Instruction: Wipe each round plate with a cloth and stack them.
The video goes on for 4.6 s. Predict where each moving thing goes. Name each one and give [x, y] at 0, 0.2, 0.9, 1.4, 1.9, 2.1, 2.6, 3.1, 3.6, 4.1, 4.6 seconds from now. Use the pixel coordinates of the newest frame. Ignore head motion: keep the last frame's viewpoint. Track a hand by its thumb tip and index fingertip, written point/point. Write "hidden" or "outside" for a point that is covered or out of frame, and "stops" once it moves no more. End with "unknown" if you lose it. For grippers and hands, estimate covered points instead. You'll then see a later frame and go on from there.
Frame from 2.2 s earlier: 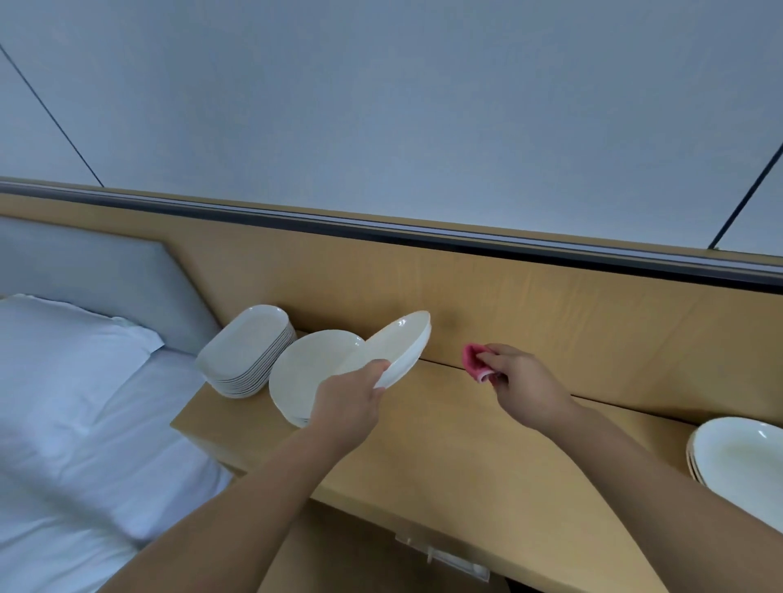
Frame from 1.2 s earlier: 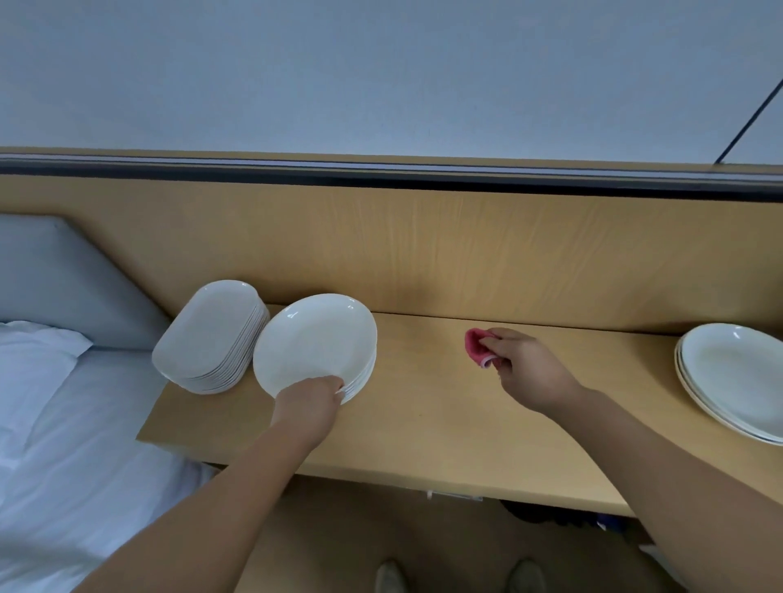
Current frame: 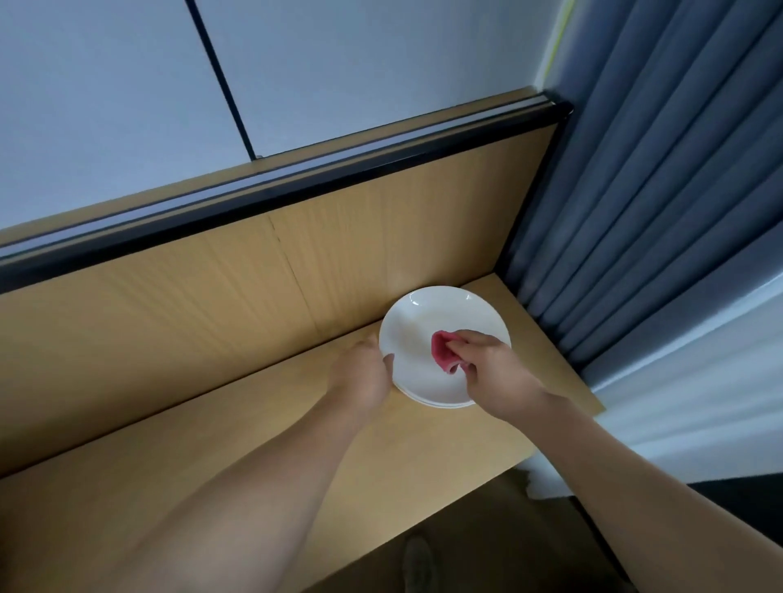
pink cloth: [444, 350] [448, 345] [439, 328] [296, 378] [206, 456] [200, 457] [203, 443] [180, 521] [215, 539] [243, 504] [205, 445]
round white plate: [444, 344] [445, 344] [414, 354] [271, 438] [197, 497] [204, 495] [208, 494] [206, 494] [210, 494] [215, 489] [216, 490]
left hand: [390, 350]/[378, 348] [390, 349]/[386, 347] [346, 358]/[344, 349] [193, 454]/[194, 451] [128, 524]/[131, 518] [135, 524]/[142, 522] [127, 525]/[157, 504] [122, 529]/[153, 500] [147, 521]/[162, 480] [178, 531]/[199, 487] [179, 530]/[198, 483]
right hand: [480, 367]/[450, 371] [484, 364]/[455, 366] [474, 340]/[445, 345] [333, 388]/[308, 398] [247, 456]/[212, 479] [234, 453]/[204, 477] [204, 487]/[188, 444] [199, 549]/[175, 546] [215, 539]/[218, 524] [251, 506]/[241, 489] [245, 450]/[228, 440]

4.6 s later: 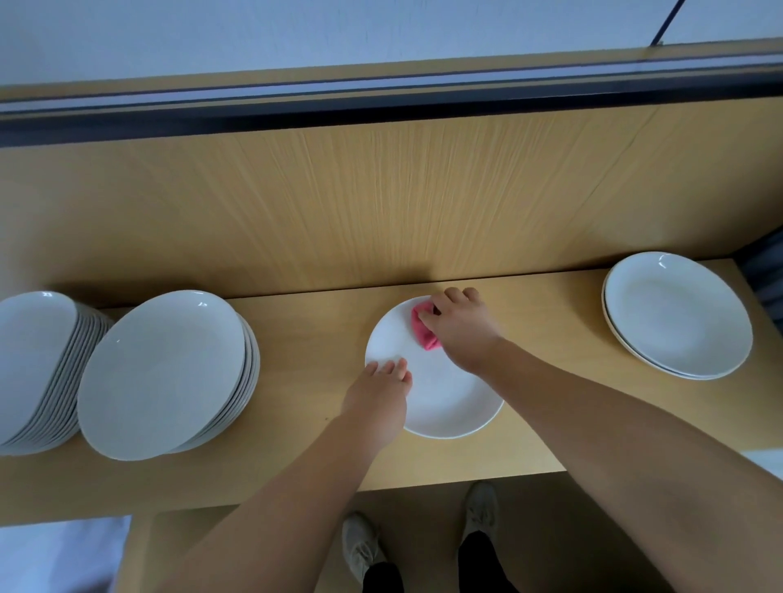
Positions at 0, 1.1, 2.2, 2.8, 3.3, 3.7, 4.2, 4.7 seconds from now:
pink cloth: [423, 326] [517, 352] [542, 293] [429, 289] [336, 295] [337, 292] [403, 322] [432, 374]
round white plate: [436, 367] [438, 365] [478, 307] [400, 351] [371, 365] [365, 367] [361, 372] [367, 362]
left hand: [396, 388]/[410, 357] [461, 391]/[447, 380] [466, 318]/[454, 316] [368, 324]/[372, 318] [345, 366]/[334, 322] [337, 367]/[304, 314] [332, 375]/[313, 331] [347, 369]/[320, 331]
right hand: [460, 343]/[442, 330] [535, 354]/[513, 357] [572, 290]/[533, 282] [458, 283]/[420, 279] [360, 310]/[324, 278] [344, 304]/[340, 302] [403, 329]/[412, 340] [430, 376]/[415, 372]

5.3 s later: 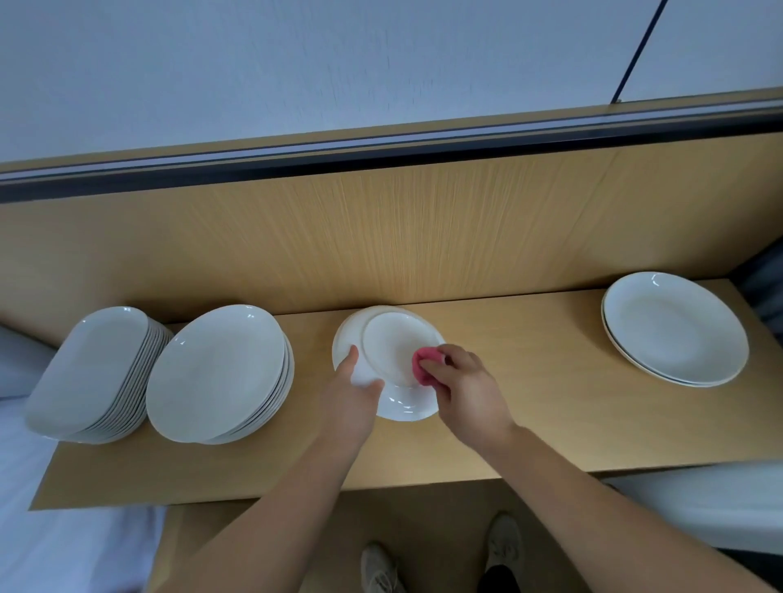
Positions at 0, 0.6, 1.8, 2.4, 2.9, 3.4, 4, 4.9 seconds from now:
pink cloth: [427, 366] [390, 325] [490, 316] [488, 301] [398, 317] [329, 341] [371, 348] [687, 324]
round white plate: [390, 362] [396, 361] [434, 342] [371, 287] [236, 341] [211, 366] stops
left hand: [377, 375]/[353, 343] [379, 374]/[355, 342] [427, 334]/[420, 326] [371, 322]/[368, 301] [241, 372]/[240, 346] [226, 417]/[237, 378] [290, 377]/[296, 376] [617, 319]/[605, 314]
right hand: [442, 385]/[424, 372] [409, 331]/[392, 339] [507, 323]/[486, 324] [500, 312]/[475, 296] [412, 327]/[384, 314] [345, 349]/[321, 339] [389, 362]/[366, 357] [703, 335]/[679, 331]

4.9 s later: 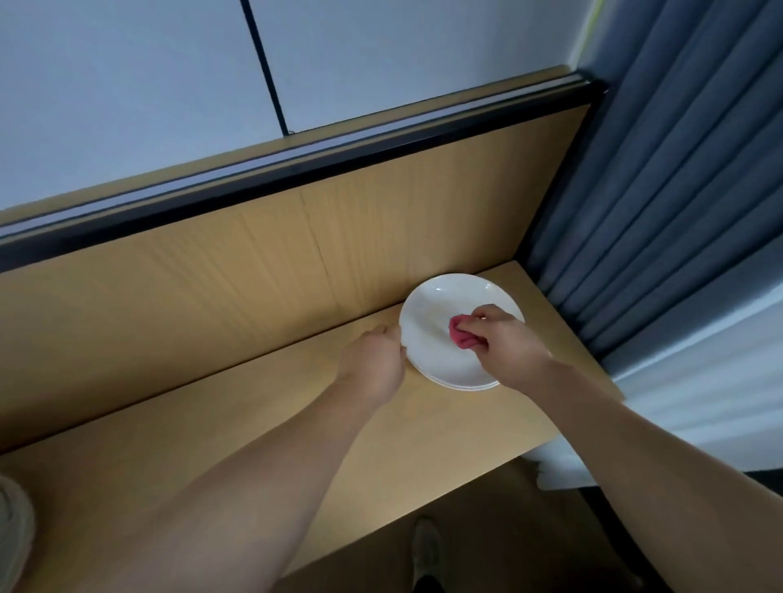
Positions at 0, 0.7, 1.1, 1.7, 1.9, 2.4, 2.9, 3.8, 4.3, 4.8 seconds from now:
pink cloth: [462, 331] [454, 342] [451, 340] [323, 414] [260, 458] [237, 491] [204, 437] [269, 521] [210, 452] [263, 453]
round white plate: [461, 330] [461, 333] [459, 334] [344, 391] [282, 429] [254, 466] [261, 466] [256, 466] [262, 464] [265, 461]
left hand: [402, 343]/[395, 338] [407, 348]/[398, 333] [406, 349]/[414, 344] [261, 432]/[267, 408] [191, 481]/[197, 456] [168, 527]/[176, 501] [152, 505]/[185, 479] [151, 511]/[175, 481] [202, 530]/[204, 507] [212, 549]/[209, 493]
right hand: [476, 339]/[457, 340] [472, 353]/[451, 345] [469, 349]/[446, 341] [344, 421]/[320, 422] [283, 468]/[254, 459] [259, 493]/[229, 485] [234, 448]/[208, 449] [292, 501]/[273, 526] [237, 440]/[224, 454] [280, 449]/[263, 449]

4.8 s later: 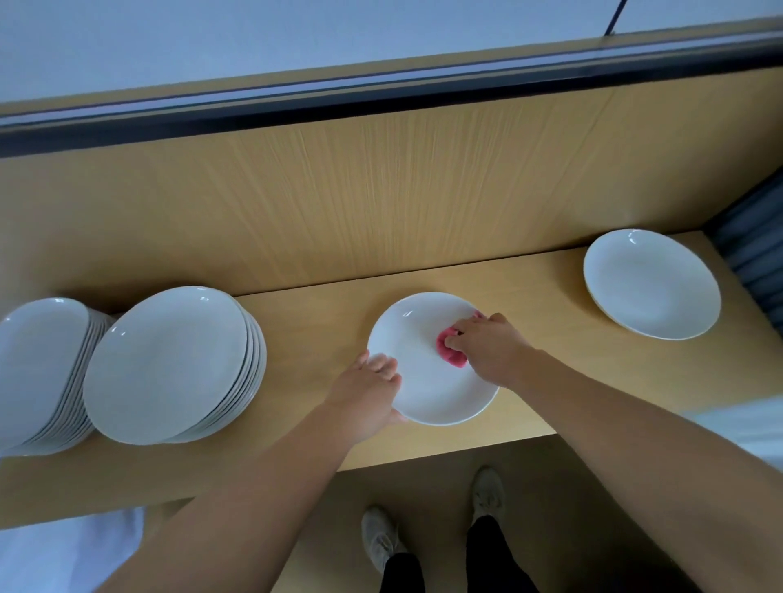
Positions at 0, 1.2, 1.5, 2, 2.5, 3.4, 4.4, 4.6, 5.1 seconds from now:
pink cloth: [451, 346] [502, 352] [521, 339] [542, 291] [518, 260] [339, 301] [436, 341] [438, 346] [422, 375]
round white plate: [434, 358] [434, 357] [433, 358] [434, 333] [452, 339] [384, 362] [378, 353] [380, 357] [380, 349]
left hand: [407, 410]/[396, 369] [472, 420]/[459, 378] [468, 406]/[462, 370] [453, 367]/[456, 354] [432, 291]/[430, 317] [364, 368]/[355, 334] [356, 362]/[332, 320] [354, 372]/[332, 323] [365, 366]/[335, 321]
right hand: [472, 345]/[449, 344] [506, 353]/[518, 364] [534, 342]/[536, 350] [552, 292]/[551, 304] [538, 261]/[517, 271] [359, 302]/[335, 310] [446, 354]/[427, 353] [446, 357]/[427, 353] [437, 393]/[418, 372]

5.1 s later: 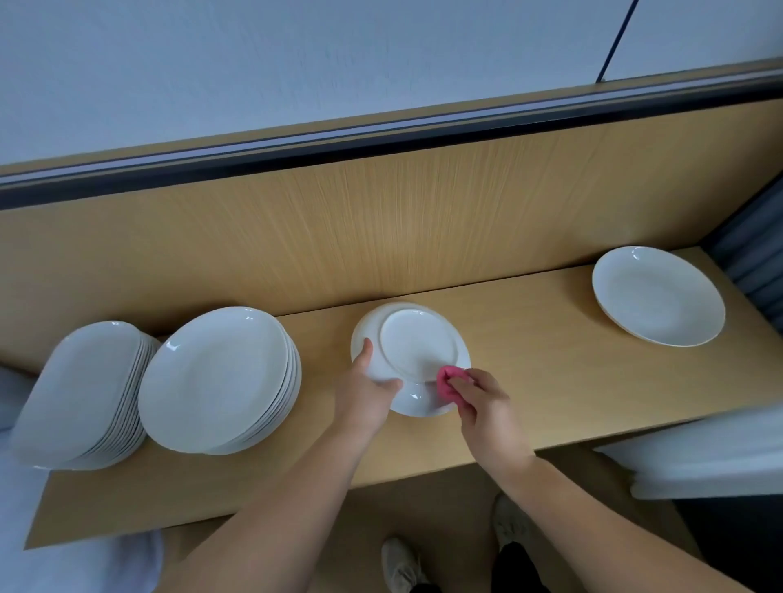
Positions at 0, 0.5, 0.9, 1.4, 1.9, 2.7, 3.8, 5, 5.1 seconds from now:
pink cloth: [450, 383] [397, 347] [427, 325] [441, 367] [483, 315] [432, 306] [351, 343] [686, 292] [685, 293]
round white plate: [410, 359] [411, 358] [413, 354] [418, 353] [448, 339] [304, 349] [208, 376] hidden hidden
left hand: [397, 375]/[367, 335] [399, 376]/[369, 336] [399, 372]/[370, 331] [408, 374]/[379, 328] [433, 339]/[427, 326] [314, 377]/[309, 342] [249, 415]/[250, 409] [610, 289]/[593, 279] [609, 293]/[595, 281]
right hand: [465, 400]/[446, 380] [407, 358]/[397, 356] [432, 331]/[420, 330] [456, 372]/[438, 379] [506, 318]/[481, 328] [460, 309]/[432, 319] [379, 345]/[343, 351] [711, 307]/[680, 298] [710, 307]/[679, 298]

